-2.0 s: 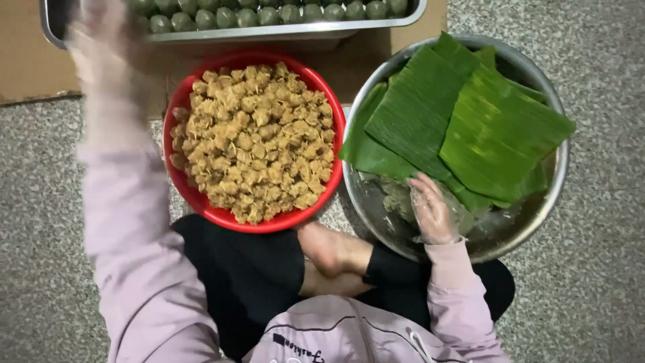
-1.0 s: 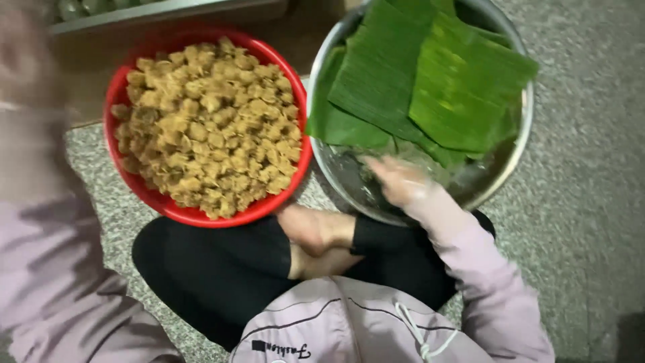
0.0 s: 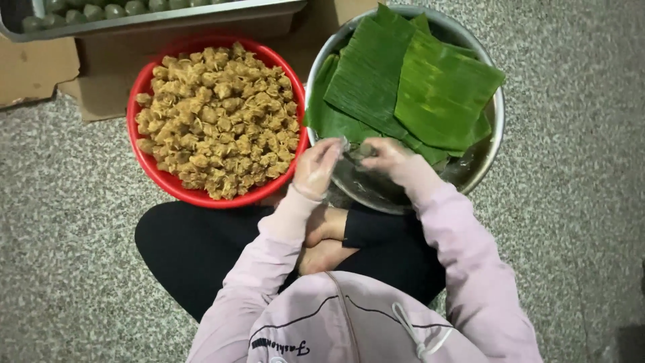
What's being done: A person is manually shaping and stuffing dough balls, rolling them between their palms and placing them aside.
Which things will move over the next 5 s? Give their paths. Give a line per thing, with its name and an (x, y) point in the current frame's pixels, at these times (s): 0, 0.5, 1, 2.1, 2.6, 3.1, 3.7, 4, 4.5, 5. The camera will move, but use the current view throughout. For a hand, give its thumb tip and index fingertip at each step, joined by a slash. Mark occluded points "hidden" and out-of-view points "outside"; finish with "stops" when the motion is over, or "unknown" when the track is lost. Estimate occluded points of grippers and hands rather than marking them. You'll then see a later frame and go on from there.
green dough ball: (361, 151) (361, 167) hidden hidden hidden (322, 189) (230, 168) (227, 164) (286, 164) (321, 182)
yellow filling ball: hidden hidden hidden hidden hidden hidden hidden (249, 109) (290, 171) (321, 188)
left hand: (338, 150)/(342, 141) (363, 139)/(374, 143) (367, 152)/(358, 117) (329, 146)/(360, 129) (351, 174)/(361, 170) (313, 185)/(327, 180) (223, 164)/(227, 155) (225, 165)/(227, 153) (278, 175)/(284, 158) (325, 194)/(321, 169)
right hand: (357, 166)/(360, 158) (369, 165)/(368, 147) (355, 172)/(358, 160) (335, 157)/(346, 118) (352, 158)/(365, 123) (323, 185)/(321, 165) (268, 127)/(256, 105) (261, 122)/(246, 108) (291, 184)/(288, 166) (338, 182)/(341, 172)

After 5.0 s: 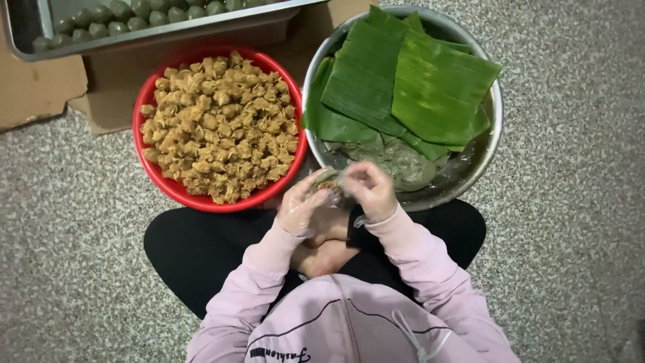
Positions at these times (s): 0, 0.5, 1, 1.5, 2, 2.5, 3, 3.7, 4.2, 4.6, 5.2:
green dough ball: (326, 182) (338, 180) (341, 183) (347, 188) (353, 185) (347, 190) (350, 193) (366, 198) (356, 203) (346, 188) hidden
yellow filling ball: (326, 187) (338, 186) (343, 186) (349, 185) (354, 185) hidden hidden hidden hidden hidden hidden
left hand: (330, 192)/(326, 169) (339, 188)/(336, 168) (346, 191)/(343, 170) (341, 188)/(343, 175) (341, 200)/(342, 174) (342, 191)/(348, 183) (340, 196)/(350, 173) (359, 206)/(360, 190) (356, 201)/(356, 192) (345, 185)/(356, 175) (348, 195)/(358, 177)
right hand: (344, 181)/(347, 171) (348, 188)/(349, 170) (345, 193)/(348, 171) (351, 201)/(350, 177) (346, 201)/(353, 174) (335, 202)/(348, 175) (345, 203)/(350, 185) (352, 206)/(360, 186) (353, 206)/(357, 199) (374, 182)/(379, 171) (343, 211)/(350, 186)

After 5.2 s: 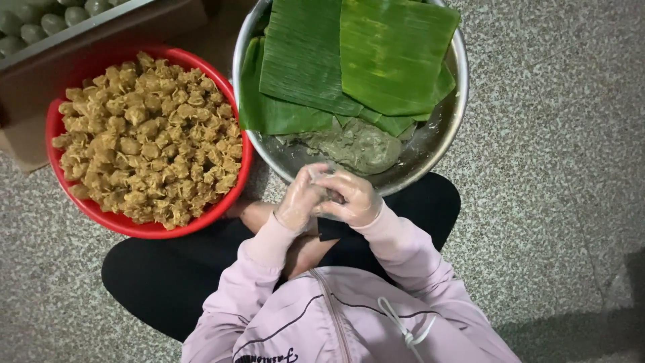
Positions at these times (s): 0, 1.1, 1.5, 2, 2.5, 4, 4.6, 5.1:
green dough ball: hidden (325, 186) (323, 182) (315, 174) (331, 188) hidden (324, 156) (324, 162)
left hand: (318, 186)/(327, 164) (333, 197)/(327, 177) (329, 194)/(321, 171) (311, 177)/(311, 162) (327, 189)/(330, 178) (309, 155)/(331, 146) (306, 146)/(327, 135) (312, 157)/(322, 142)
right hand: (313, 207)/(316, 178) (332, 190)/(337, 176) (344, 179)/(351, 174) (352, 167)/(338, 147) (333, 184)/(342, 177) (315, 151)/(316, 120) (373, 132)/(361, 144) (315, 184)/(328, 142)

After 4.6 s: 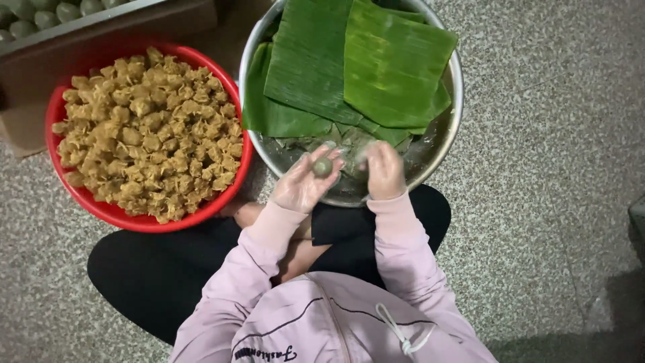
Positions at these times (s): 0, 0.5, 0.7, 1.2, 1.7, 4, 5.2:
green dough ball: (322, 166) (323, 172) (317, 176) (323, 179) (318, 184) hidden hidden
left hand: (305, 155)/(326, 146) (311, 166)/(321, 152) (305, 162)/(321, 147) (310, 174)/(322, 162) (325, 191)/(326, 170) unknown
right hand: (372, 146)/(359, 157) (313, 193)/(329, 153) (325, 183)/(326, 167) (325, 183)/(328, 176) (320, 189)/(322, 186) (344, 152)/(342, 154) (331, 148)/(331, 123)

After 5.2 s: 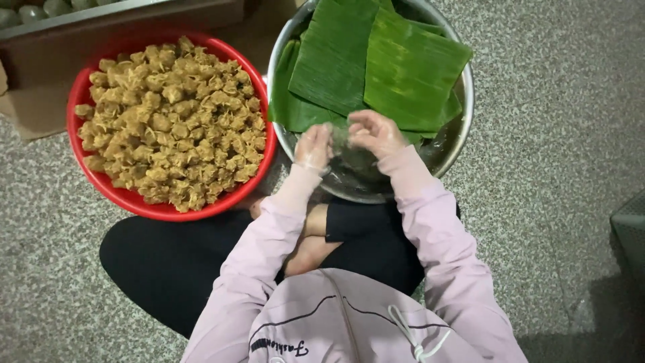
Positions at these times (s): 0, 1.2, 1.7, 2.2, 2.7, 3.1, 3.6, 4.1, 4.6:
green dough ball: hidden (349, 150) (350, 149) hidden hidden hidden (349, 159) (351, 163) (339, 173)
left hand: (333, 128)/(334, 134) (337, 135)/(332, 124) (344, 136)/(353, 129) (343, 125)/(365, 116) (342, 136)/(365, 133) (354, 156)/(366, 153) (335, 153)/(338, 144) (335, 165)/(335, 154) (329, 173)/(338, 169)
right hand: (346, 142)/(346, 118) (357, 147)/(357, 140) (350, 163)/(348, 136) (361, 129)/(363, 111) (342, 148)/(353, 118) (350, 147)/(367, 117) (376, 157)/(372, 145) (360, 158)/(357, 156) (342, 170)/(341, 159)

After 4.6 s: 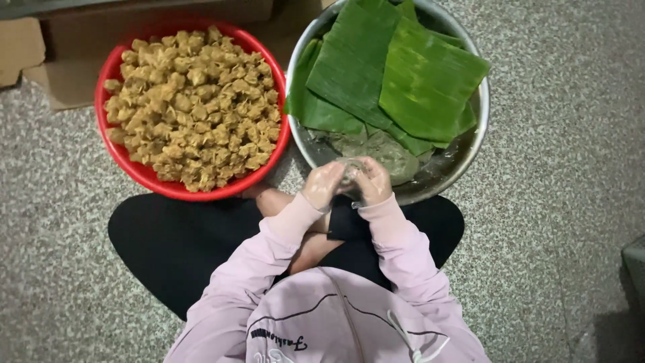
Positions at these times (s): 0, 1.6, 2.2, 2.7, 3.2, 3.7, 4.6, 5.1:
green dough ball: (351, 172) (311, 174) (345, 181) (344, 178) (360, 181) (359, 184) (356, 192) (357, 191)
yellow filling ball: hidden (312, 180) (342, 186) (352, 184) (361, 181) (359, 184) hidden hidden
left hand: (341, 171)/(350, 168) (302, 181)/(310, 166) (338, 190)/(339, 167) (333, 175)/(336, 168) (357, 197)/(352, 170) (355, 194)/(359, 172) (362, 204)/(359, 173) (352, 197)/(357, 182)
right hand: (353, 170)/(353, 159) (312, 186)/(308, 172) (350, 191)/(352, 172) (353, 193)/(347, 175) (367, 188)/(369, 178) (357, 194)/(362, 180) (352, 194)/(356, 181) (357, 198)/(358, 185)

